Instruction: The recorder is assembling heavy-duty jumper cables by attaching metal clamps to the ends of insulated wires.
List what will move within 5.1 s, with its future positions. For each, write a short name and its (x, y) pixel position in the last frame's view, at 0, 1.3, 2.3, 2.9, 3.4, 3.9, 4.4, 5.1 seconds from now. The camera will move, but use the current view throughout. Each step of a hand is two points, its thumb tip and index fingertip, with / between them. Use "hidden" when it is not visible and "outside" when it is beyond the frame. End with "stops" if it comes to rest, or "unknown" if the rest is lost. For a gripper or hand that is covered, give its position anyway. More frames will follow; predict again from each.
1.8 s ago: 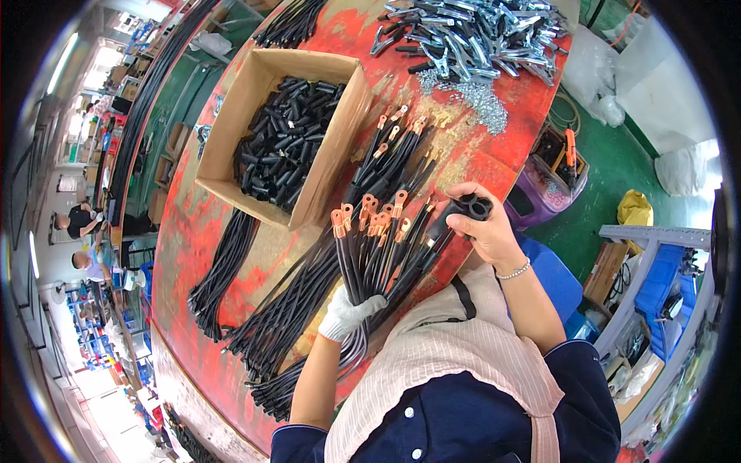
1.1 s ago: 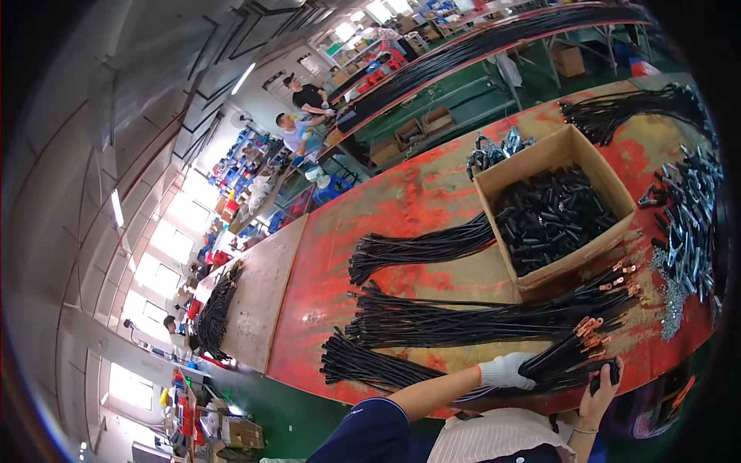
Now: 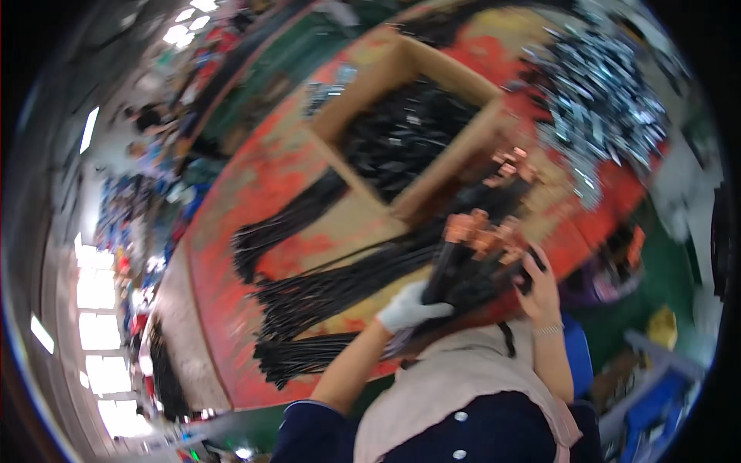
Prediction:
bundle of black cables with copper lugs: (438, 315) (442, 316) (438, 295) (438, 289) (438, 293) (443, 293) (442, 294) (448, 314)
handful of black rubber sleeves: (529, 269) (496, 296) (542, 246) (508, 275) (532, 239) (543, 245) (534, 259) (534, 268)
right hand: (527, 257)/(526, 245) (484, 309)/(495, 292) (546, 241)/(543, 226) (506, 282)/(507, 269) (545, 236)/(539, 222) (544, 244)/(548, 231) (528, 264)/(541, 243) (516, 280)/(530, 260)

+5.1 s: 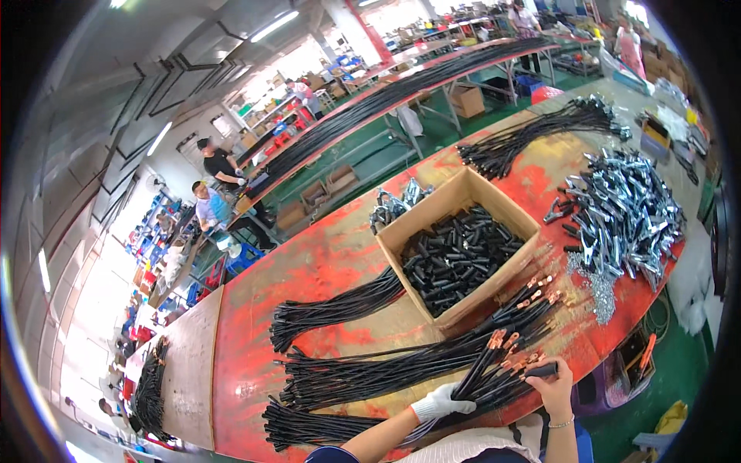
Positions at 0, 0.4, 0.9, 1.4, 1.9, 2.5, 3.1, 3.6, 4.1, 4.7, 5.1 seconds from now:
bundle of black cables with copper lugs: (463, 412) (466, 413) (467, 417) (467, 417) (462, 395) (464, 398) (464, 397) (461, 392) (475, 393) (474, 396) (484, 399)
handful of black rubber sleeves: (542, 370) (543, 374) (544, 378) (543, 377) (546, 373) (543, 379) (527, 387) (525, 378) (498, 393) hidden hidden
right hand: (526, 380)/(540, 364) (525, 385)/(542, 368) (537, 377)/(548, 368) (540, 378)/(544, 369) (540, 379)/(540, 367) (537, 383)/(546, 363) (520, 393)/(522, 378) (520, 382)/(523, 373) (495, 398)/(501, 387) (507, 387)/(508, 387) (523, 384)/(519, 383)

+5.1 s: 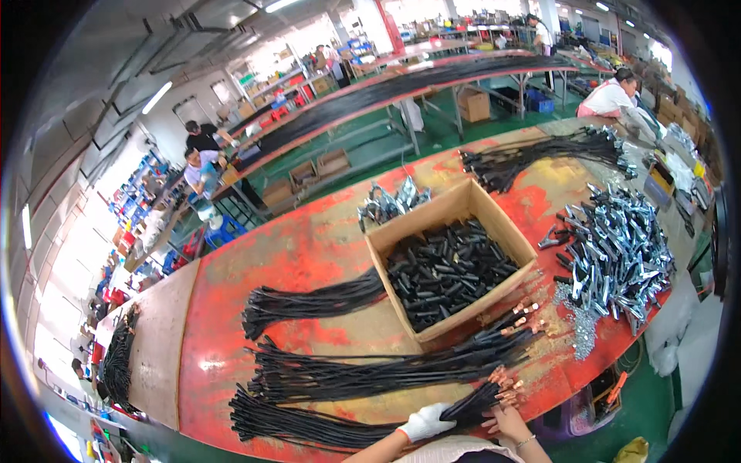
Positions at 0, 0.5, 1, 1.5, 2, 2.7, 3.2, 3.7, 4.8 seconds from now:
bundle of black cables with copper lugs: (454, 417) (400, 432) (395, 434) (391, 433) (391, 434) (392, 433) (390, 433) (391, 432) (382, 427)
handful of black rubber sleeves: hidden hidden (432, 273) (431, 261) (426, 289) (441, 271) (435, 275) (442, 285) (451, 258)
right hand: (493, 407)/(490, 405) (473, 291)/(465, 282) (433, 277)/(429, 269) (428, 266)/(426, 252) (423, 295)/(426, 289) (436, 276)/(437, 267) (431, 286)/(427, 272) (442, 291)/(440, 281) (443, 261)/(443, 252)

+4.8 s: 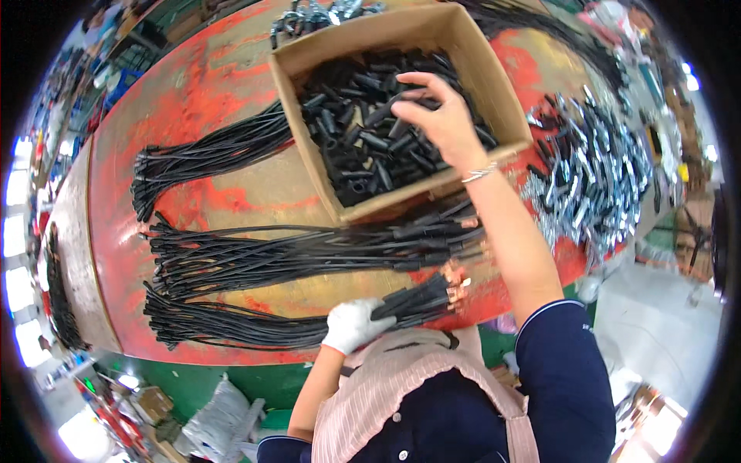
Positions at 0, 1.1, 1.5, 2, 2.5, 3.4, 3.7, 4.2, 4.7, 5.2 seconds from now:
bundle of black cables with copper lugs: (303, 332) (355, 325) (353, 333) (361, 319) (360, 326) (360, 323) stops
handful of black rubber sleeves: (411, 102) (497, 345) (433, 336) (452, 332) (483, 327) (475, 346) (393, 330) (466, 329) (473, 341) (400, 328)
left hand: (394, 321)/(380, 309) (359, 344)/(362, 327) (370, 332)/(368, 321) (372, 329)/(373, 308) (359, 340)/(362, 328) (362, 338)/(365, 325) (365, 326)/(365, 314) (361, 334)/(364, 322) (363, 338)/(365, 325) (364, 320)/(364, 311)
right hand: (397, 105)/(397, 89) (483, 345)/(491, 332) (418, 337)/(425, 321) (447, 331)/(446, 318) (501, 314)/(496, 305) (464, 341)/(473, 327) (380, 345)/(391, 329) (484, 315)/(479, 303) (477, 331)/(483, 315) (394, 340)/(407, 322)

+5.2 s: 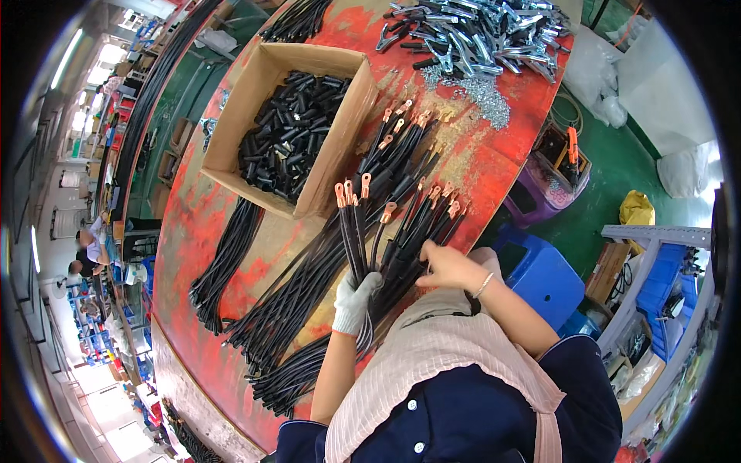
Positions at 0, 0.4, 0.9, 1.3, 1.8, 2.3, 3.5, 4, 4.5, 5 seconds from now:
bundle of black cables with copper lugs: (377, 275) (378, 277) (380, 273) (374, 270) (378, 279) (380, 282) (357, 318) (359, 320) stops
handful of black rubber sleeves: (421, 264) (457, 207) (436, 232) (442, 238) (446, 183) (438, 179) hidden hidden hidden hidden
left hand: (377, 275)/(376, 269) (381, 284)/(379, 279) (385, 284)/(383, 277) (375, 278)/(375, 271) (387, 291)/(381, 281) (390, 295)/(384, 284) (393, 269)/(388, 263) (411, 267)/(404, 260) (409, 262)/(402, 256) (408, 261)/(401, 255)
right hand: (423, 277)/(426, 255) (461, 183)/(458, 172) (421, 235)/(423, 216) (433, 248)/(431, 231) (449, 173)/(442, 160) (443, 170)/(435, 156) (420, 275)/(426, 267) (322, 162)/(317, 154) (309, 150)/(304, 155) (301, 164)/(303, 158)

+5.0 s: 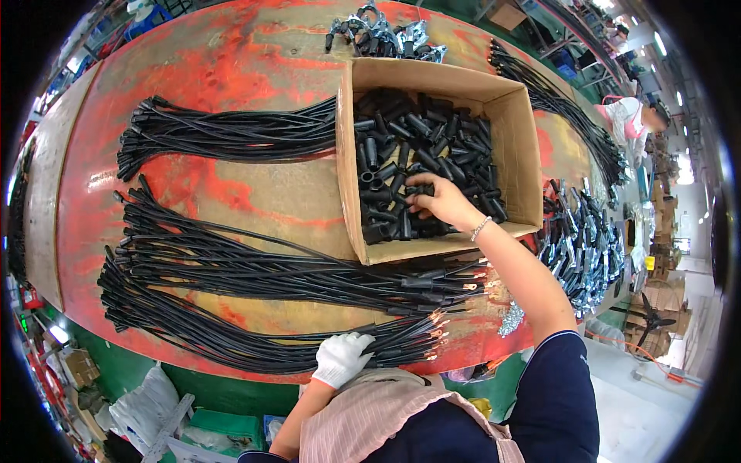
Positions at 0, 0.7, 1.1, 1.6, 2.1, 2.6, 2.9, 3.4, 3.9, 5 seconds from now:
bundle of black cables with copper lugs: (284, 354) (282, 354) (281, 355) (287, 357) (335, 359) (346, 368) (347, 365) (345, 358) stops
handful of black rubber sleeves: (419, 191) (400, 172) (380, 178) (390, 168) (493, 369) (479, 409) (464, 400) (389, 379) (471, 375) (466, 360)
left hand: (372, 354)/(369, 341) (374, 354)/(371, 341) (372, 354)/(369, 341) (366, 353)/(359, 340) (343, 369)/(340, 357) (344, 378)/(343, 368) (347, 375)/(346, 364) (348, 368)/(350, 357) (341, 364)/(340, 354) (337, 366)/(339, 356)
right hand: (406, 198)/(407, 188) (390, 184)/(398, 167) (371, 192)/(374, 168) (392, 169)/(389, 162) (487, 363)/(493, 354) (467, 403)/(477, 393) (454, 398)/(463, 385) (378, 382)/(389, 365) (467, 372)/(472, 355) (462, 356)/(468, 339)

